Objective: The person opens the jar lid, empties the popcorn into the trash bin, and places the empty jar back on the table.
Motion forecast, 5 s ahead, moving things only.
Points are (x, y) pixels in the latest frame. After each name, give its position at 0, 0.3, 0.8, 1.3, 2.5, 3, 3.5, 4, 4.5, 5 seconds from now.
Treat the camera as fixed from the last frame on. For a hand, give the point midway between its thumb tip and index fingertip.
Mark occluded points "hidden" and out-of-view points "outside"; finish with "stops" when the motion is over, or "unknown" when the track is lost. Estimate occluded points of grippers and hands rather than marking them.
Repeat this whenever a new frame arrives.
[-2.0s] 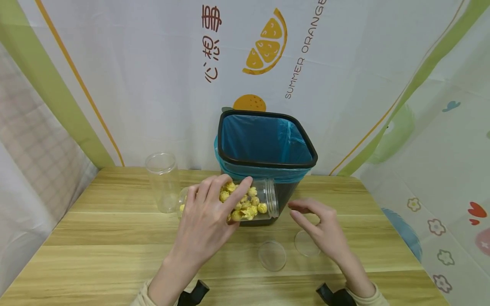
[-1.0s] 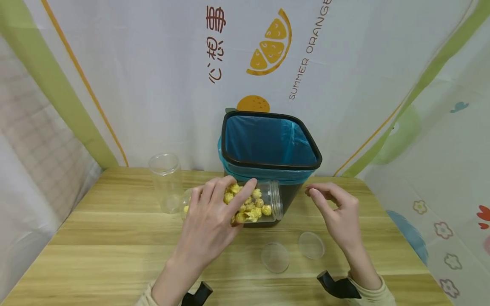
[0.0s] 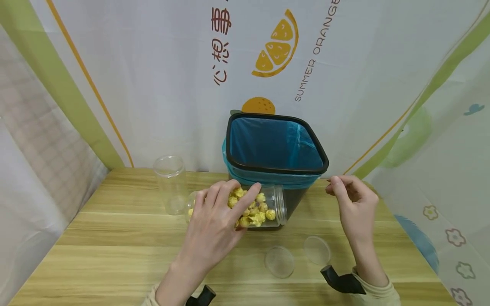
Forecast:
clear plastic popcorn jar: (237, 207) (237, 207) (236, 207) (236, 207) (238, 207) (238, 207) (244, 206) (249, 198) (242, 175) (238, 145)
left hand: (249, 208) (249, 209) (249, 208) (248, 208) (249, 208) (250, 208) (256, 209) (263, 199) (254, 174) (249, 144)
right hand: (329, 181) (334, 176) (338, 169) (334, 163) (319, 160) stops

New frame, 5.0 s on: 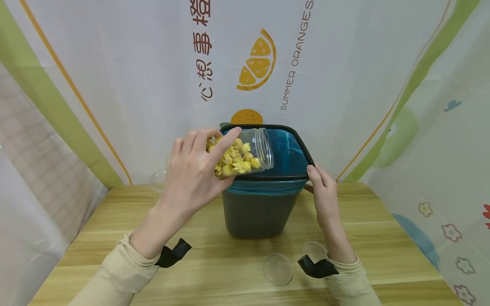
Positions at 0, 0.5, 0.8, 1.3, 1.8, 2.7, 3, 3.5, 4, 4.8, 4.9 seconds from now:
clear plastic popcorn jar: (221, 155) (221, 144) (221, 137) (219, 130) (223, 128) (224, 125) (225, 125) (226, 122) (228, 119) (228, 115) (228, 115)
left hand: (232, 153) (234, 143) (235, 135) (233, 130) (235, 128) (237, 124) (237, 123) (239, 119) stops

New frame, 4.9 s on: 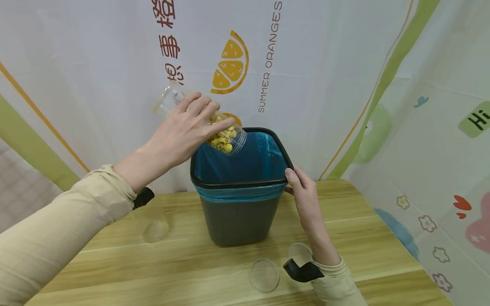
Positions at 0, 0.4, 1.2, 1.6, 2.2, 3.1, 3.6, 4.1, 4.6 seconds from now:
clear plastic popcorn jar: (201, 120) (203, 118) (205, 115) (208, 116) (212, 116) (209, 120) (205, 125) (204, 124) (205, 114)
left hand: (213, 124) (215, 124) (216, 127) (218, 128) (221, 130) (219, 127) stops

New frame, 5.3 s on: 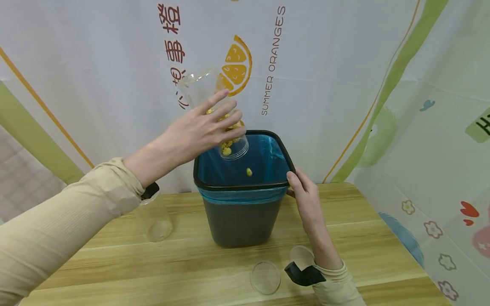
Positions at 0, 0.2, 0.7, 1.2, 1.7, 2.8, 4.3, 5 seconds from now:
clear plastic popcorn jar: (215, 115) (213, 116) (207, 120) (205, 125) (204, 122) (215, 112) (221, 117) (189, 128)
left hand: (223, 128) (223, 129) (219, 125) (215, 125) (215, 118) (223, 128) (228, 133) (199, 125)

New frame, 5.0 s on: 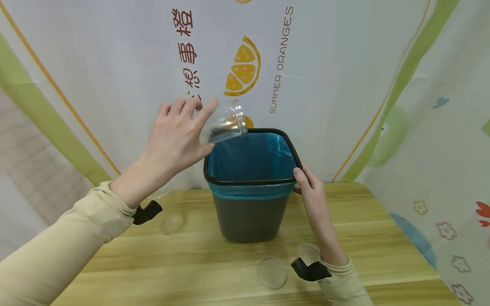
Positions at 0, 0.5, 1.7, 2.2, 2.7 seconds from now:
clear plastic popcorn jar: (200, 126) (190, 135) (181, 193) (187, 203) (191, 208)
left hand: (209, 122) (189, 133) (178, 192) (183, 200) (187, 205)
right hand: (291, 165) (292, 164) (291, 170) (296, 180) (298, 190)

